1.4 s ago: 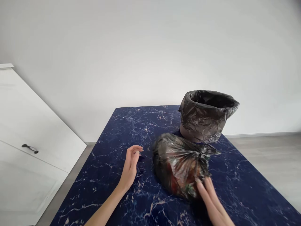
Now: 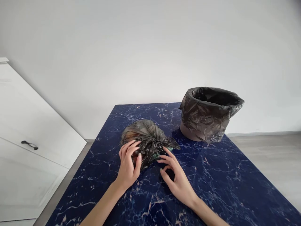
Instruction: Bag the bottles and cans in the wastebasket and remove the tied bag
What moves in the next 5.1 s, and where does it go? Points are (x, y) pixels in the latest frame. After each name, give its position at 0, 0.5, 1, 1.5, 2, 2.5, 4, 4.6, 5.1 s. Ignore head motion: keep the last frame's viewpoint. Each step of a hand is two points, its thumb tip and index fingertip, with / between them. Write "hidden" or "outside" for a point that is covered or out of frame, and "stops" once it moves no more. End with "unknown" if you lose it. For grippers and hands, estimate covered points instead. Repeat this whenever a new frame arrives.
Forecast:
black plastic trash bag: (146, 143) (146, 143) (146, 144) (147, 146) (147, 148) (148, 148) (148, 157) (143, 175) (137, 189)
left hand: (139, 156)/(141, 149) (137, 156)/(139, 151) (142, 163)/(146, 159) (139, 159)/(143, 152) (138, 156)/(142, 151) (154, 155)/(157, 151) (136, 133)/(132, 119) (140, 192)/(142, 193) (104, 188)/(102, 166)
right hand: (163, 168)/(158, 158) (162, 171)/(157, 162) (162, 173)/(158, 161) (162, 174)/(161, 163) (169, 163)/(169, 160) (169, 163)/(168, 162) (163, 201)/(161, 203) outside (162, 218)/outside

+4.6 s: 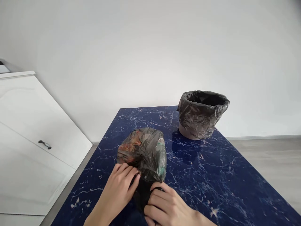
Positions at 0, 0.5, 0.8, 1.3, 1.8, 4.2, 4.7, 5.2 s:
black plastic trash bag: (142, 160) (137, 165) (137, 168) (136, 163) (136, 162) (152, 169) (151, 167) (151, 166)
clear water bottle with teal cap: hidden hidden hidden hidden (148, 158) (135, 164) (85, 148) (89, 145)
left hand: (140, 175)/(142, 177) (112, 170)/(110, 153) (111, 172)/(115, 154) (117, 165)/(119, 145) (121, 168)/(113, 142) (122, 174)/(123, 161) (71, 139)/(67, 139) unknown
right hand: (151, 208)/(144, 218) (156, 192)/(153, 199) (149, 197)/(137, 192) (147, 180)/(139, 164) (167, 155)/(165, 156) (188, 144)/(190, 153) (193, 143)/(196, 150) (194, 142)/(198, 149)

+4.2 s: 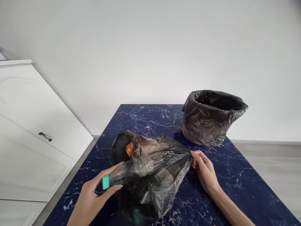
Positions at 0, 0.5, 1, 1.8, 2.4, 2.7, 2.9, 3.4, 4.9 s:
black plastic trash bag: (150, 176) (150, 172) (150, 171) (150, 172) (151, 169) (153, 174) (152, 176) (154, 171) (151, 176)
clear water bottle with teal cap: (132, 171) (75, 153) (82, 147) (89, 142) (90, 140) stops
left hand: (117, 182)/(119, 166) (57, 142)/(55, 142) unknown
right hand: (193, 152)/(193, 161) (198, 150)/(200, 158) (200, 149)/(203, 157) (199, 149)/(202, 157) (199, 149)/(201, 157) (198, 149)/(201, 158) (198, 149)/(200, 158) (198, 149)/(197, 155) (198, 149)/(197, 154)

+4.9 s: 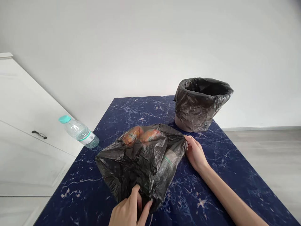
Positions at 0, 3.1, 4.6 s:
black plastic trash bag: (142, 163) (151, 163) (149, 164)

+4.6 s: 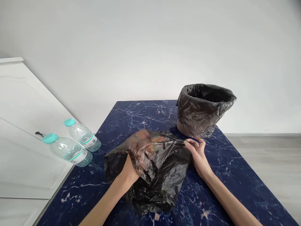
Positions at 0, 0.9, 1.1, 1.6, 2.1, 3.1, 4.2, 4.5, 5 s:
black plastic trash bag: (151, 169) (156, 175) (157, 174) (156, 173) (159, 172) (159, 163) (164, 177) stops
orange soda can: (140, 143) (91, 160) (96, 153) (102, 143) stops
orange soda can: (158, 142) (158, 142) (158, 142) (158, 142) (158, 142) (146, 142) (84, 170) (92, 164) (94, 159)
left hand: (144, 145)/(152, 141) (91, 162)/(76, 152) (101, 153)/(87, 143) (107, 139)/(92, 134) (124, 174)/(126, 167) (143, 148)/(140, 145) (81, 176)/(76, 161) (91, 166)/(86, 148) (97, 155)/(88, 144)
right hand: (187, 142)/(194, 139) (195, 141)/(196, 142) (194, 142)/(196, 141) (194, 141)/(195, 141) (194, 141)/(195, 142) (194, 141)/(194, 141) (198, 142)/(198, 142) stops

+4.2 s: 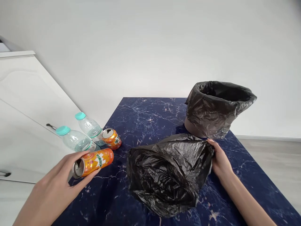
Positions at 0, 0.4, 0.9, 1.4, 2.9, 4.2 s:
black plastic trash bag: (169, 173) (169, 173) (169, 173) (169, 173) (162, 187) (164, 185)
orange soda can: (94, 162) (101, 156) (103, 152) stops
left hand: (91, 168)/(86, 153) (100, 158)/(95, 141) (105, 148)/(97, 137) (116, 164)/(115, 157) (161, 158)/(161, 148) (168, 179)/(163, 157)
right hand: (207, 141)/(207, 141) (205, 140)/(206, 140) (206, 140)/(205, 140) (204, 140)/(204, 141) (191, 200)/(179, 193) (174, 187)/(172, 165)

